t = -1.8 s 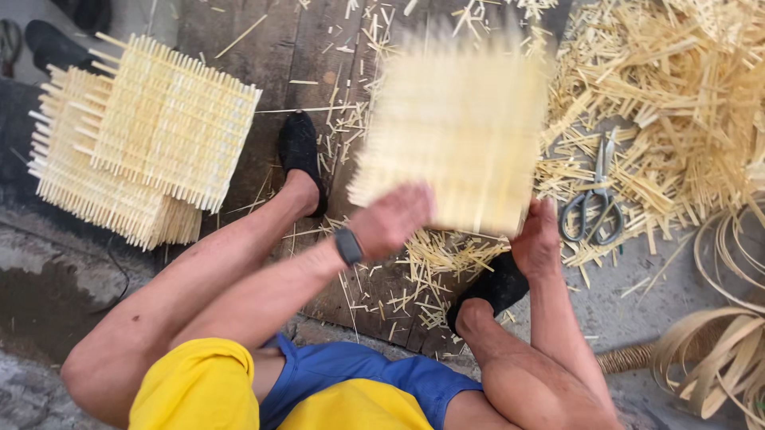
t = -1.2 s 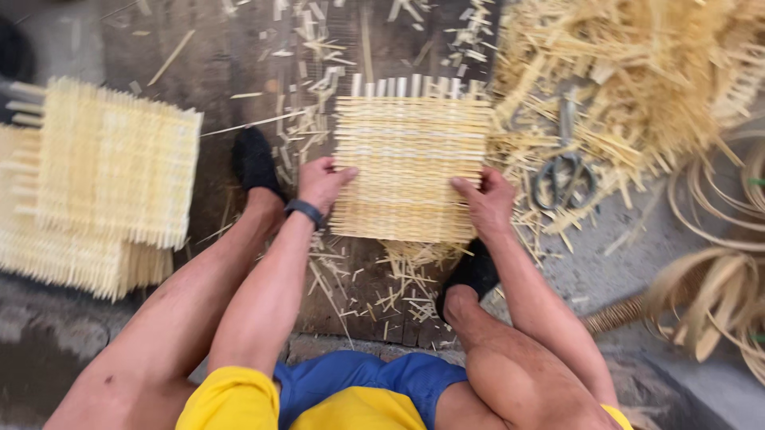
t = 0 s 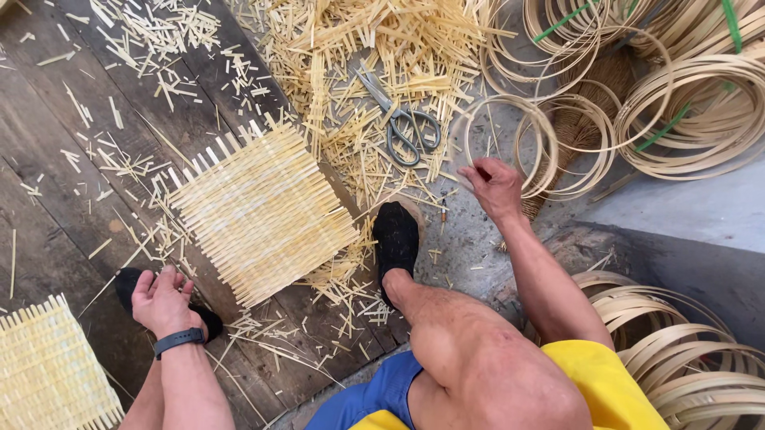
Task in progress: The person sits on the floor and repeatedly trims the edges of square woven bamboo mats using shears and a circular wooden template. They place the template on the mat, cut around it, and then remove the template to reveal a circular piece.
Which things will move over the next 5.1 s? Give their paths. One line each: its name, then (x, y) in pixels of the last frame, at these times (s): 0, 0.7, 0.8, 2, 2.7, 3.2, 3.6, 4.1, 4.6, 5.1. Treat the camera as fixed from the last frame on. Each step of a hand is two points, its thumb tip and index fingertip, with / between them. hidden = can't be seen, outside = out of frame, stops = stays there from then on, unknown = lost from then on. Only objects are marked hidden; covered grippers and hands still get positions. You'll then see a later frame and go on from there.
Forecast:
woven bamboo mat: (263, 213) (263, 213) (263, 213) (263, 213) (263, 213) (263, 213) (263, 213) (259, 209) (264, 191) (279, 205)
thin bamboo hoop: (502, 143) (264, 206) (256, 193) (258, 218) (289, 205) (289, 204) (292, 206) (285, 213) (278, 202) (290, 205)
left hand: (169, 268)/(150, 272) (158, 220)/(200, 207) (154, 226)/(180, 217) (199, 239)/(196, 235) (253, 238)/(241, 227) (253, 236)/(243, 230) (249, 232)/(242, 232) (237, 194)/(223, 187) (240, 160)/(242, 159) (251, 157)/(256, 172)
right hand: (461, 170)/(473, 168) (364, 242)/(352, 240) (347, 200)/(323, 181) (301, 178)/(305, 169) (327, 174)/(330, 162) (321, 172)/(326, 160) (328, 175)/(333, 165) (302, 272)/(262, 218) (297, 261)/(265, 224) (267, 152)/(272, 157)

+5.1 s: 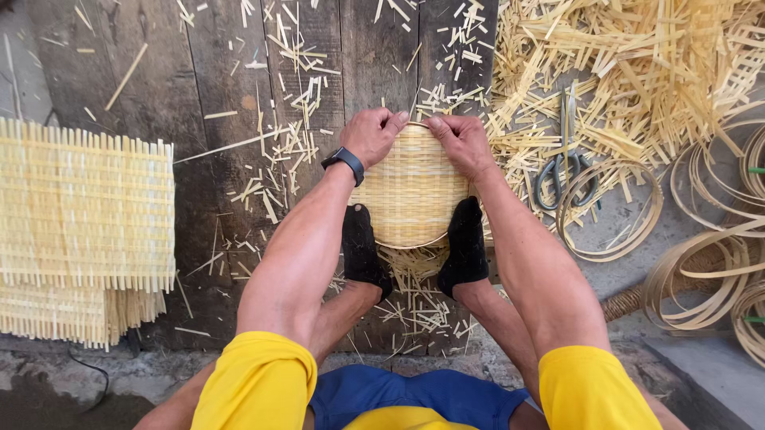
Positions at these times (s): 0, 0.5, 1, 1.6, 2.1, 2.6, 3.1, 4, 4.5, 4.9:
woven bamboo mat: (412, 185) (405, 195) (402, 200) (426, 186) (418, 202) (424, 202) (444, 196) (454, 198) (446, 195) (444, 195)
thin bamboo hoop: (411, 185) (405, 191) (402, 197) (419, 190) (418, 202) (422, 206) (444, 199) (451, 200) (445, 196) (442, 196)
round wooden template: hidden hidden hidden hidden hidden (425, 202) (445, 198) (452, 201) (446, 195) (444, 194)
large metal shears: (565, 159) (565, 159) (565, 159) (565, 159) (565, 159) (565, 159) (565, 159) (570, 159) (560, 233) (502, 203)
small bunch of bamboo hoops: (610, 210) (610, 210) (610, 210) (610, 210) (610, 210) (606, 222) (721, 232) hidden hidden hidden
left hand: (406, 113)/(393, 126) (348, 127)/(336, 119) (350, 157)/(353, 169) (425, 141)/(399, 131) (426, 186)/(412, 150) (408, 252)/(414, 235) (471, 223)/(436, 165) (470, 223)/(460, 166) (473, 208)/(441, 155) (469, 212)/(444, 161)
right hand: (429, 121)/(424, 125) (374, 130)/(396, 137) (359, 137)/(409, 149) (382, 254)/(377, 199) (445, 254)/(439, 233) (564, 243)/(576, 234) (690, 285)/(691, 284) (549, 196)/(581, 174) (540, 252)/(555, 243) (506, 220)/(527, 220)

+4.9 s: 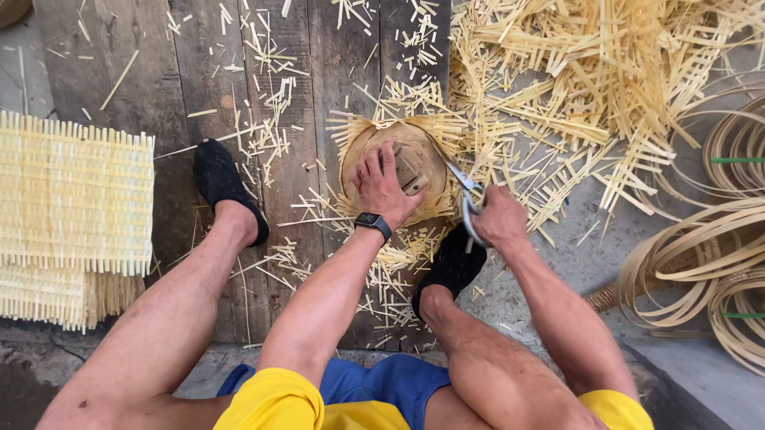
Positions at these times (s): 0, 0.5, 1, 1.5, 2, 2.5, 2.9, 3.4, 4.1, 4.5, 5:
woven bamboo mat: (394, 172) (394, 177) (394, 182) (395, 183) (399, 187) (396, 192) (384, 189) (388, 185) (391, 188) stops
thin bamboo hoop: (393, 173) (395, 179) (394, 184) (395, 184) (399, 188) (396, 192) (384, 189) (388, 185) (391, 188) stops
round wooden template: (394, 172) (396, 181) (394, 186) (395, 186) (396, 190) (395, 194) (382, 191) (387, 190) stops
large metal shears: (465, 189) (470, 186) (483, 193) (476, 178) (471, 174) (466, 170) (466, 171) (466, 168) (462, 160) (447, 162) (448, 165)
left hand: (423, 190)/(389, 138) (412, 211)/(406, 152) (430, 209)/(389, 153) (415, 211)/(410, 159) (405, 223)/(425, 174) (391, 232)/(430, 192) (415, 213)/(392, 161) (400, 217)/(417, 188) (410, 221)/(404, 169) (416, 216)/(381, 158) (398, 230)/(407, 170)
right hand: (467, 203)/(490, 204) (474, 195)/(493, 195) (488, 211)/(512, 195) (490, 183)/(503, 177) (493, 180)/(505, 172) (479, 183)/(497, 169) (483, 180)/(497, 168) (485, 181)/(496, 171) (473, 183)/(496, 159) (460, 180)/(484, 159) (469, 172)/(481, 161)

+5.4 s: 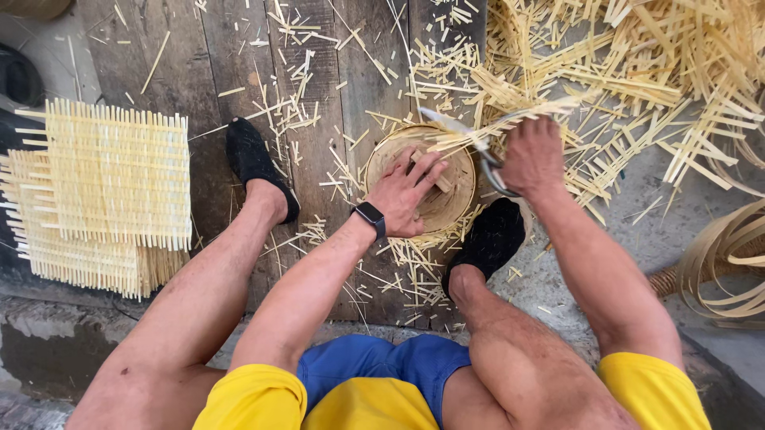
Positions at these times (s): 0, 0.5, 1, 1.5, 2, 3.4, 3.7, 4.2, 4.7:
woven bamboo mat: (420, 178) (417, 172) (418, 178) (421, 179) (427, 184) (433, 161) (431, 153) (418, 152) (408, 140)
thin bamboo hoop: (420, 178) (417, 172) (418, 178) (421, 179) (427, 180) (433, 161) (431, 153) (422, 154) (408, 140)
round wooden template: (421, 178) (419, 174) (419, 180) (420, 181) (425, 186) (429, 153) (430, 153) (437, 160) (447, 154)
large metal shears: (478, 142) (477, 135) (558, 123) (602, 90) (576, 114) stops
left hand: (415, 219)/(446, 159) (446, 201)/(423, 146) (439, 216)/(437, 156) (441, 208)/(432, 148) (444, 133)/(434, 121) (375, 172)/(390, 171) (406, 194)/(412, 194) (402, 159)/(396, 133) (367, 129)/(381, 154)
right hand: (495, 151)/(527, 134) (498, 154)/(518, 128) (556, 147)/(579, 152) (579, 120)/(604, 127) (489, 170)/(496, 161) (479, 186)/(474, 186) (467, 185)/(463, 188) (430, 213)/(474, 117) (445, 197)/(482, 129)

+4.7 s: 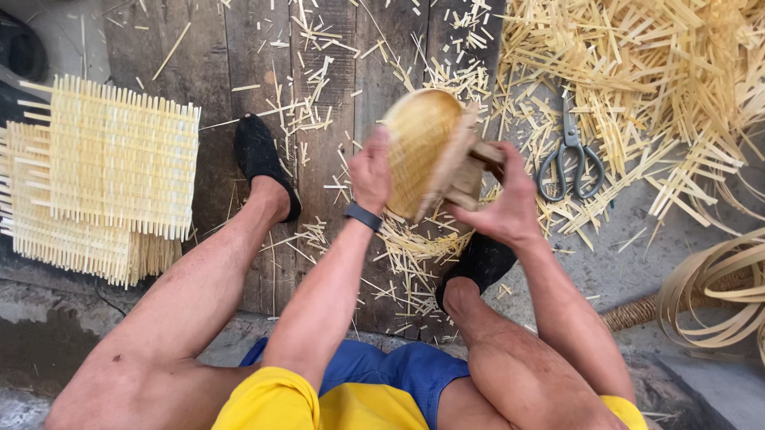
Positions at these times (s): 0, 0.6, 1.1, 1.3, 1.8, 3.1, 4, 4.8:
woven bamboo mat: (415, 149) (387, 195) hidden hidden hidden hidden hidden hidden
woven bamboo mat: (123, 159) (123, 159) (123, 159) (123, 159) (107, 142) (407, 144) (421, 145) (421, 145)
thin bamboo hoop: (415, 149) (387, 195) hidden hidden hidden hidden hidden hidden
thin bamboo hoop: hidden hidden hidden hidden hidden hidden (443, 198) (407, 159)
round wooden template: (454, 167) (552, 172) (479, 172) (440, 170) (427, 151) hidden hidden hidden
left hand: (377, 133)/(386, 160) (345, 198)/(349, 207) (430, 139)/(438, 162) (392, 147)/(399, 148) (204, 167)/(156, 142) (357, 157)/(350, 142) (360, 93)/(414, 130) (303, 103)/(320, 137)
right hand: (450, 208)/(492, 147) (558, 210)/(584, 163) (508, 199)/(506, 164) (498, 162)/(471, 161) (484, 172)/(473, 179) (579, 170)/(596, 168) (546, 293)/(516, 279) (523, 99)/(493, 110)

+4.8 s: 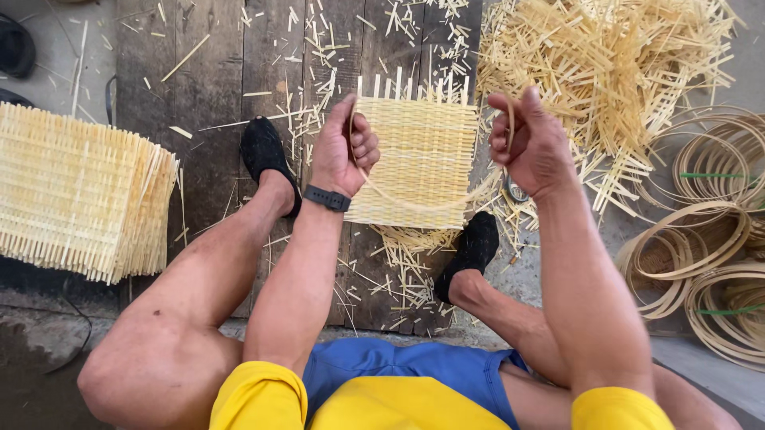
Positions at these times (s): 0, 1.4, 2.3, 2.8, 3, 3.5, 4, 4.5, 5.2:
woven bamboo mat: (410, 161) (410, 161) (410, 161) (410, 161) (410, 161) (420, 148) (422, 150) (411, 160) (408, 172)
thin bamboo hoop: (430, 143) (403, 159) (413, 159) (413, 157) (409, 160) (417, 162) (417, 163) (411, 160) (408, 173)
left hand: (345, 95)/(356, 124) (356, 151)/(353, 137) (359, 156)/(356, 153) (362, 154)/(357, 150) (359, 151)/(355, 147) (414, 115)/(412, 108) (414, 116)/(414, 108) (415, 103)/(408, 114) (413, 116)/(401, 128)
right hand: (520, 97)/(494, 108) (458, 162)/(464, 157) (465, 160)/(472, 155) (463, 160)/(469, 156) (462, 159)/(468, 154) (391, 211)/(386, 162) (378, 206)/(385, 161) (423, 111)/(430, 112) (440, 120)/(436, 150)

